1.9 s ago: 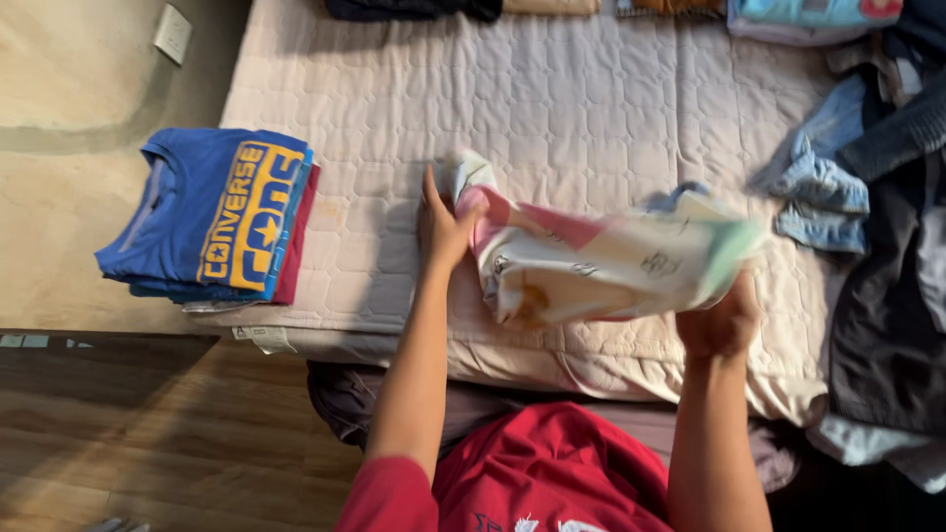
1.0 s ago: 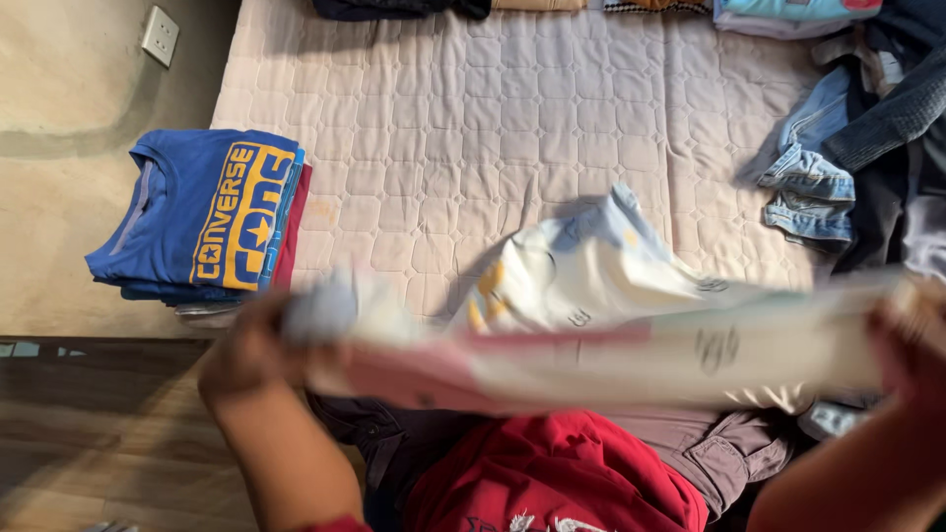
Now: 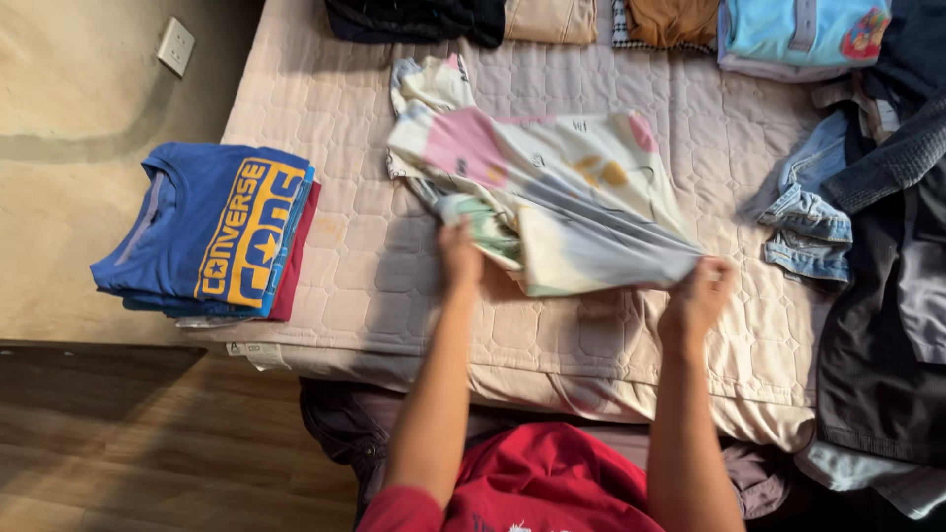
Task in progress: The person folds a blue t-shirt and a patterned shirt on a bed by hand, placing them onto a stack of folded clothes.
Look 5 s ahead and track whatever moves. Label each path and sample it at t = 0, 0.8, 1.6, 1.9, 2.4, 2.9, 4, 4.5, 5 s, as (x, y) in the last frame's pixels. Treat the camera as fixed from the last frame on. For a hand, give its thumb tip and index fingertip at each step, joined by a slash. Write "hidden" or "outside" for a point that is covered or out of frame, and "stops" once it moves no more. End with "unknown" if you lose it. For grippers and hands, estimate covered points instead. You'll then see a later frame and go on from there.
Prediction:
cream patterned t-shirt: (550, 199) (558, 238) (541, 259) (539, 263) (540, 263) (556, 280) (530, 278) (538, 276) (573, 413)
left hand: (465, 219)/(467, 224) (411, 278)/(421, 283) (485, 351)/(484, 317) (476, 337)/(472, 334) (493, 343)/(479, 319) (443, 410)/(421, 397) (406, 410)/(418, 376) (373, 388)/(377, 372) (305, 290)/(335, 306)
right hand: (710, 255)/(708, 260) (775, 308)/(781, 305) (679, 338)/(692, 344) (670, 360)/(680, 347) (759, 346)/(762, 348) (761, 334)/(773, 327) (736, 375)/(749, 355) (737, 383)/(735, 386) (861, 290)/(852, 314)

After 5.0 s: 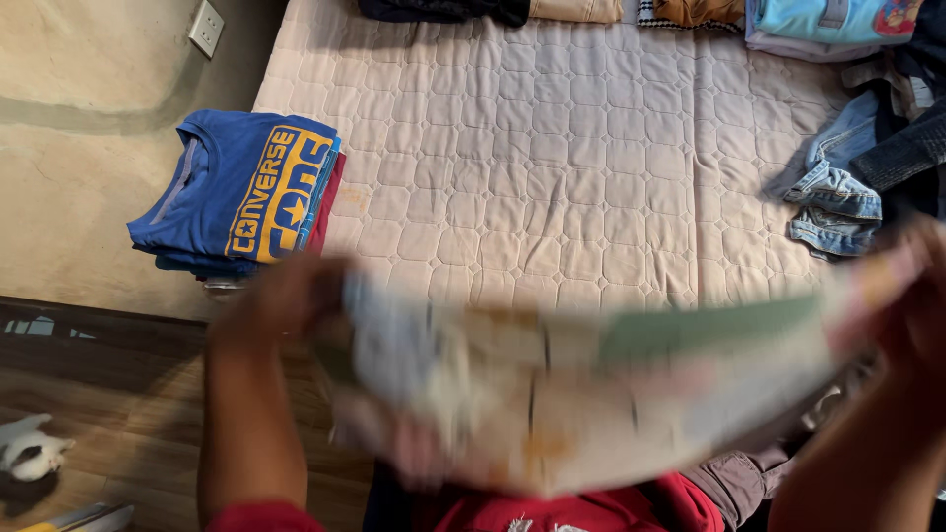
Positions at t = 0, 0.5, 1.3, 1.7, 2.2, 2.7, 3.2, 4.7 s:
cream patterned t-shirt: (591, 387) (535, 242) (551, 247) (558, 249) (550, 243) (566, 216) (559, 213) (549, 208)
left hand: (333, 263)/(360, 281) (396, 231)/(376, 210) (367, 347)/(386, 336) (380, 365)/(369, 365) (426, 123)/(415, 126) (433, 51)/(431, 55) (475, 48)/(468, 37) (464, 108)/(446, 89)
right hand: (875, 273)/(867, 297) (680, 281)/(710, 256) (770, 351)/(762, 353) (745, 368)/(755, 364) (684, 136)/(704, 134) (755, 81)/(743, 93) (687, 87)/(691, 97) (462, 62)/(468, 43)

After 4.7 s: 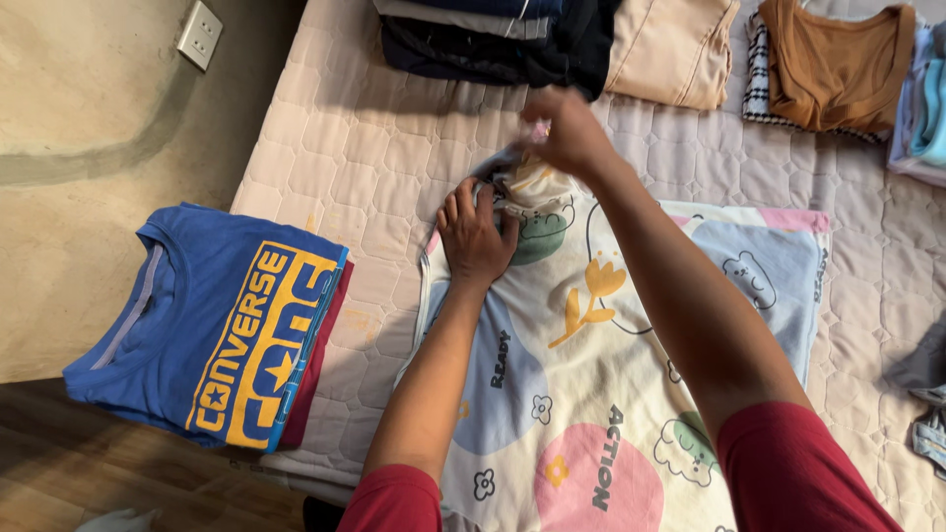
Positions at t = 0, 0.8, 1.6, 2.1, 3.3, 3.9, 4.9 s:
cream patterned t-shirt: (606, 362) (603, 350) (615, 342) (637, 347) (618, 385) (618, 438) (624, 463)
left hand: (509, 210)/(489, 183) (513, 187)/(488, 153) (614, 198)/(612, 182) (607, 182)/(583, 164) (412, 477)/(387, 474) outside/(357, 503) outside
right hand: (514, 144)/(524, 119) (646, 209)/(653, 188) (818, 221)/(844, 234) (921, 202)/(909, 220) outside outside outside

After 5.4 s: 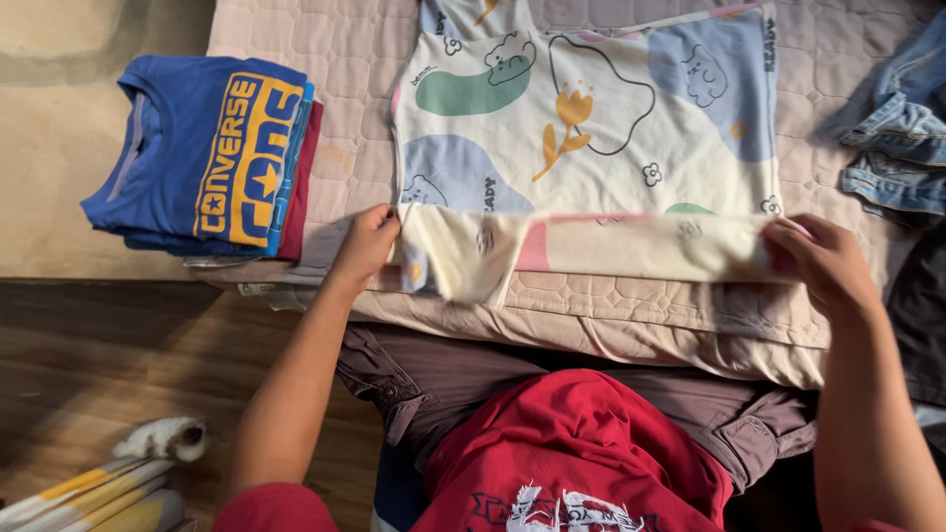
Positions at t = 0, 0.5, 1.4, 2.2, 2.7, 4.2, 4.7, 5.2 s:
cream patterned t-shirt: (584, 163) (588, 165) (591, 172) (594, 165) (590, 160) (591, 182) stops
left hand: (400, 223)/(409, 224) (393, 234)/(391, 232) (428, 224)/(414, 238) (457, 219)/(447, 194) (488, 207)/(478, 203) (449, 133)/(451, 117) (419, 104)/(400, 81) (453, 154)/(459, 149)
right hand: (776, 228)/(767, 231) (791, 245)/(798, 259) (515, 257)/(541, 270) (666, 240)/(676, 217) (761, 223)/(774, 211) (562, 124)/(568, 100) (514, 107)/(523, 98) (701, 156)/(693, 137)

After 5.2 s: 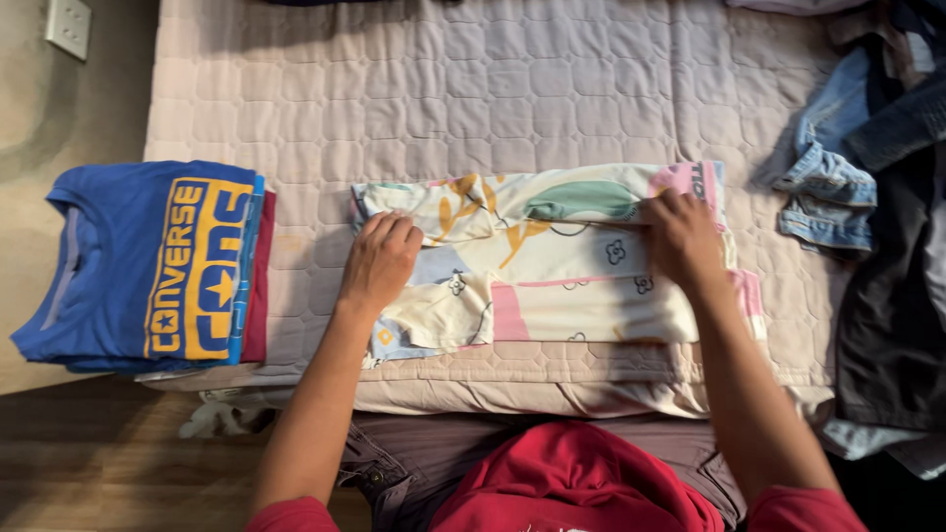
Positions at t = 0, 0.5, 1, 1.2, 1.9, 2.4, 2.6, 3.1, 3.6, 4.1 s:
cream patterned t-shirt: (554, 259) (555, 265) (553, 263) (551, 267) (486, 263) (480, 262) (481, 261) (502, 257) (540, 275) (480, 278)
left hand: (409, 241)/(414, 234) (431, 269)/(430, 238) (482, 274)/(473, 232) (479, 273)/(476, 235) (535, 346)/(532, 311) (544, 353)/(542, 353) (539, 342)/(542, 328) (649, 325)/(651, 320) (586, 351)/(571, 340) (434, 341)/(405, 329)
right hand: (649, 227)/(640, 210) (711, 256)/(701, 231) (708, 232)/(740, 231) (715, 224)/(733, 220) (541, 199)/(542, 173) (521, 172)/(522, 160) (516, 172)/(515, 160) (623, 191)/(628, 176) (655, 188)/(637, 182) (439, 198)/(430, 184)

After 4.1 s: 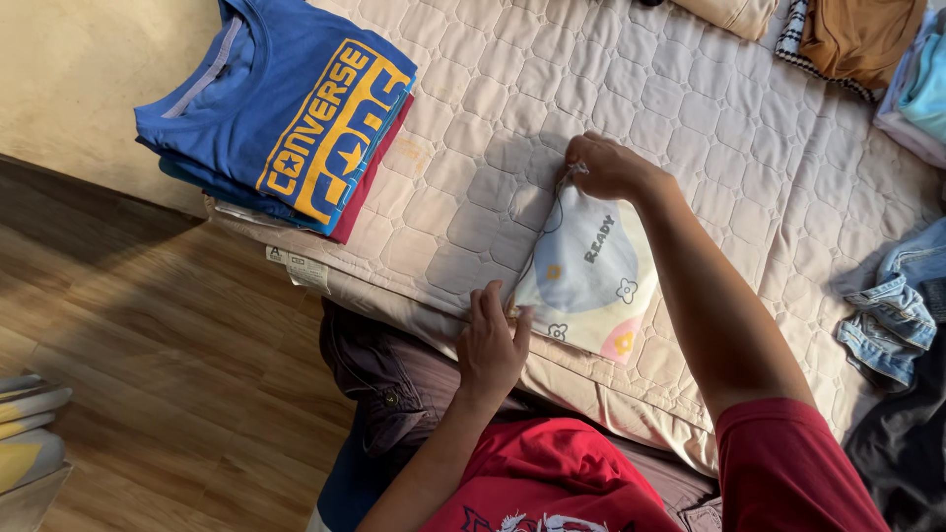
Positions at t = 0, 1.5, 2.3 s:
cream patterned t-shirt: (584, 269) (619, 307) (826, 149)
left hand: (526, 307)/(501, 284) (653, 252)/(663, 230) (779, 112)/(775, 87)
right hand: (570, 179)/(565, 163) (614, 386)/(610, 383) (923, 161)/(933, 156)

